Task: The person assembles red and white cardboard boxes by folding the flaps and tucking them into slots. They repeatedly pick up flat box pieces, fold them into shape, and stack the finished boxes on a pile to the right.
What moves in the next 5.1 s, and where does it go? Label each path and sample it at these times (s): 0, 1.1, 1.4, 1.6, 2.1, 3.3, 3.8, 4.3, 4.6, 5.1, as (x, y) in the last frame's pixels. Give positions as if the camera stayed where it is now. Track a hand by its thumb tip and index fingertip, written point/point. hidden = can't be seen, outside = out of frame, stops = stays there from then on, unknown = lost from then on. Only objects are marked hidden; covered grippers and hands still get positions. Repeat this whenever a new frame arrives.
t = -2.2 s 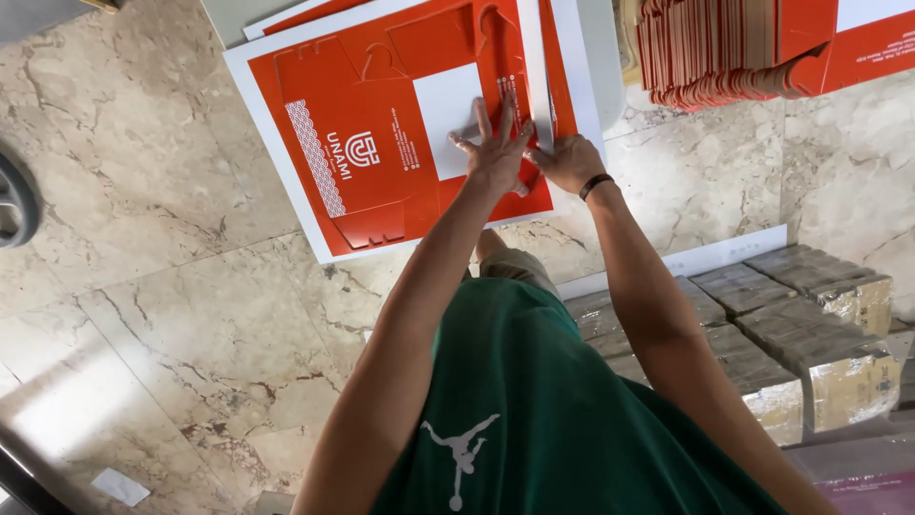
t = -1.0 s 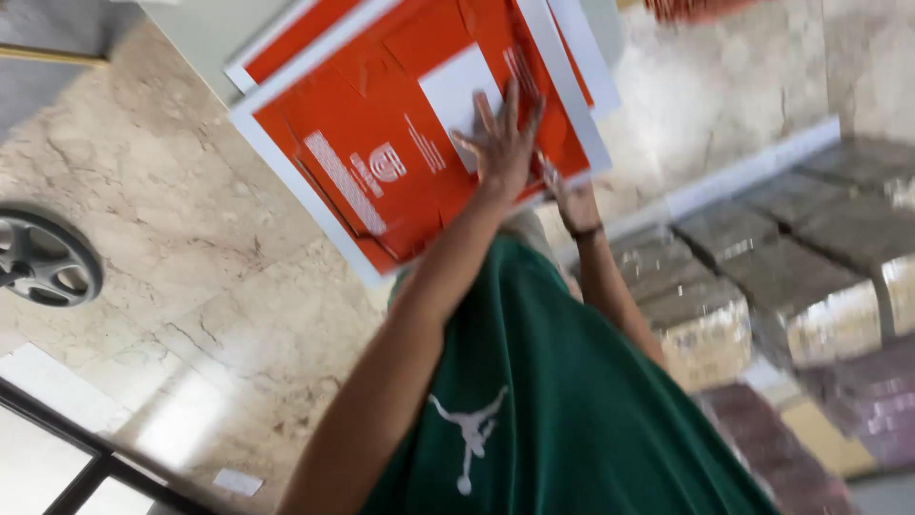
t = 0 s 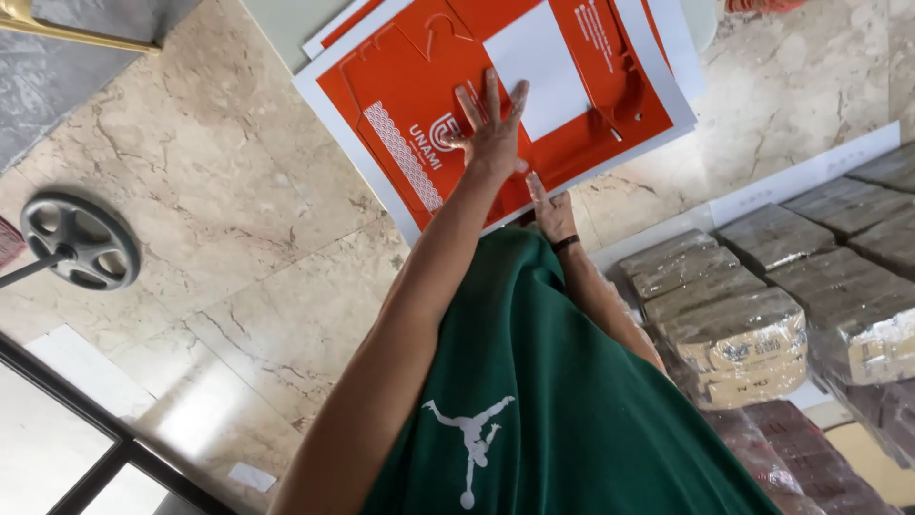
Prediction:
red die-cut box blank: (493, 103) (496, 87) (493, 94) (493, 94) (501, 92) (504, 81) stops
red and white cardboard offcut frame: (493, 97) (485, 81) (485, 85) (481, 83) (495, 87) outside outside outside stops
left hand: (520, 162)/(521, 75) (466, 136)/(437, 86) (412, 188)/(361, 178) (417, 178)/(370, 178) (408, 185)/(368, 189) (314, 75)/(250, 71) outside outside outside outside
right hand: (532, 173)/(531, 168) (592, 154)/(595, 170) (634, 30)/outside (614, 34)/(653, 6) (620, 23)/outside outside outside outside outside outside

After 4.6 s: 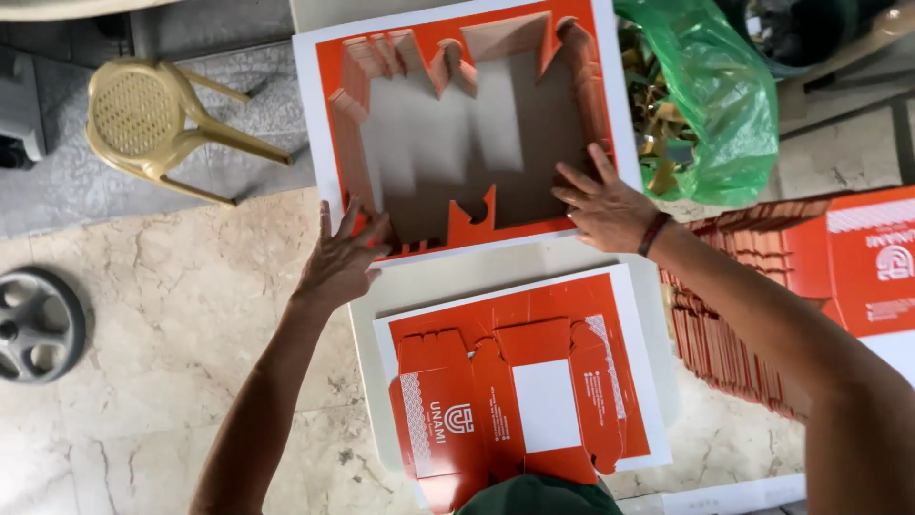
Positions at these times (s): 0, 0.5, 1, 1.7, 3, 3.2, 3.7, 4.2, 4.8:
red die-cut box blank: (508, 409) (508, 409) (509, 413) (602, 414) (847, 297) (842, 299) (827, 291) (863, 304) (890, 297)
red and white printed cardboard sheet: (522, 383) (522, 383) (522, 383) (522, 383) (522, 383) (522, 383) (522, 383) (522, 383) (517, 357)
left hand: (383, 279)/(387, 252) (404, 290)/(388, 230) (427, 441)/(382, 425) (518, 437)/(513, 389) (789, 233)/(763, 223) (787, 237)/(762, 227) (851, 268)/(757, 237) (840, 394)/(793, 375) (419, 335)/(390, 307)
right hand: (577, 240)/(581, 220) (572, 263)/(569, 209) (586, 414)/(613, 388) (699, 438)/(697, 425) outside outside outside outside (667, 425)/(686, 411)

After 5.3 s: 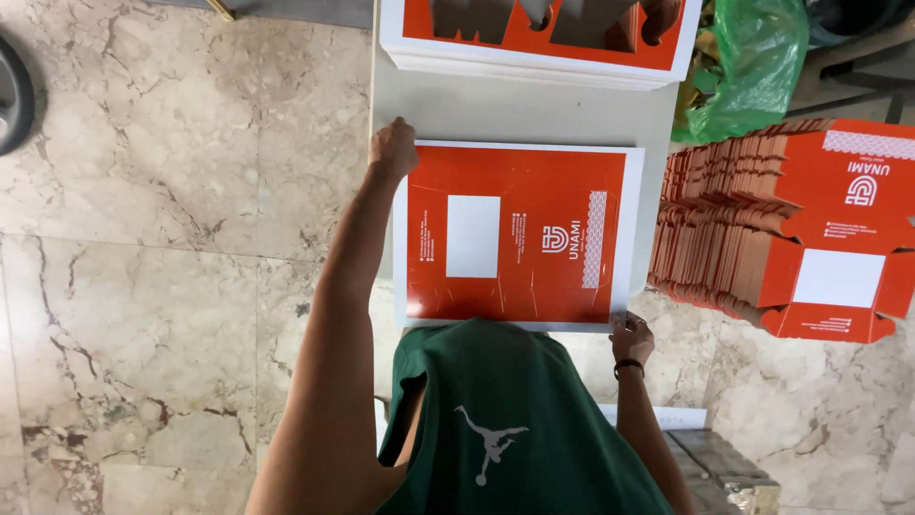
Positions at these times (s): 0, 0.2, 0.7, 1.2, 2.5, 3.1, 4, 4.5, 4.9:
red and white printed cardboard sheet: (518, 235) (511, 238) (510, 230) (510, 227) (513, 226) (484, 229) (507, 242) stops
left hand: (407, 154)/(406, 146) (408, 150)/(408, 142) (406, 143)/(407, 140) (407, 142)/(405, 140) (434, 302)/(435, 284) (384, 306)/(361, 286) (590, 295)/(572, 231) (578, 284)/(584, 220) (560, 279)/(597, 229)
right hand: (616, 317)/(624, 313) (608, 318)/(618, 315) (605, 315)/(614, 313) (605, 315)/(616, 312) (598, 335)/(582, 357) (598, 320)/(572, 331) (597, 324)/(593, 339) (606, 316)/(601, 326) (629, 196)/(632, 216)

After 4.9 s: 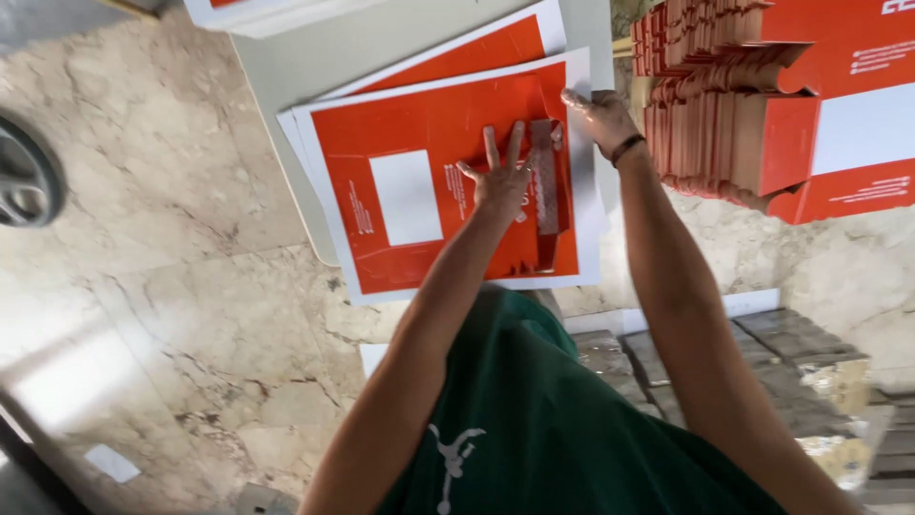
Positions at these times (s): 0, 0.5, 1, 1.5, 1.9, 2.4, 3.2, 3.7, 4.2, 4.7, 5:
red and white printed cardboard sheet: (450, 180) (452, 182) (452, 177) (449, 179) (457, 190) (466, 189) (458, 198) (456, 194) (451, 202) (448, 208) (456, 217)
left hand: (510, 214)/(538, 146) (515, 216)/(539, 144) (502, 187)/(537, 148) (466, 239)/(522, 235) (487, 238)/(529, 243) (478, 241)/(535, 228) (442, 241)/(493, 214) (399, 235)/(448, 222) (389, 257)/(420, 227) (392, 276)/(423, 224) (385, 245)/(431, 222)
right hand: (566, 94)/(580, 117) (561, 111)/(594, 137) (600, 241)/(594, 239) (527, 267)/(516, 271) (528, 258)/(525, 267) (495, 264)/(498, 266) (476, 273)/(473, 296) (424, 332)/(429, 327) (425, 336)/(434, 334) (400, 290)/(412, 281) (406, 295)/(417, 312)

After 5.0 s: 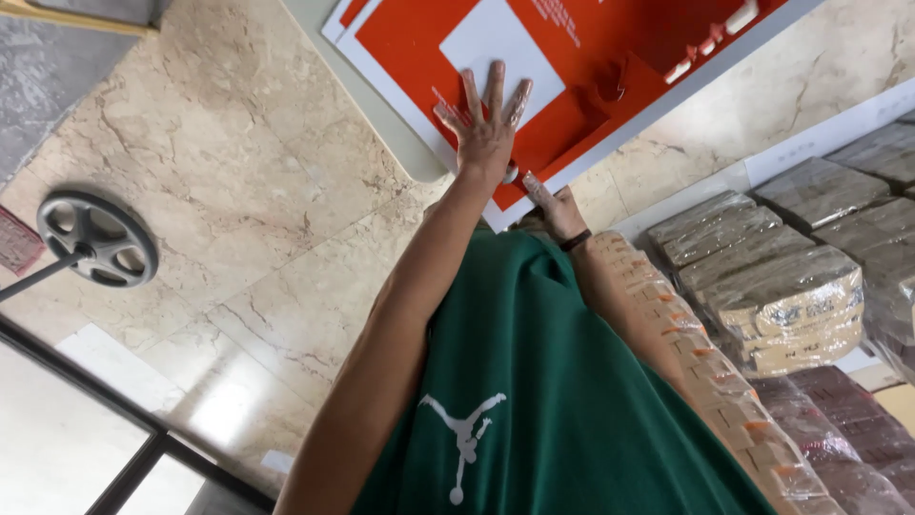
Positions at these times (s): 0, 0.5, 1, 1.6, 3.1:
red and white printed cardboard sheet: (558, 50) (561, 33) (566, 16) (604, 23) (511, 40)
stack of red and white printed sheets: (529, 21) (529, 21) (529, 21) (529, 21) outside
left hand: (477, 129)/(526, 71) (521, 134)/(520, 35) (489, 47)/outside outside (533, 147)/(528, 146)
right hand: (523, 176)/(540, 194) (515, 175)/(516, 170) (522, 182)/(523, 169) (567, 162)/(554, 204) outside

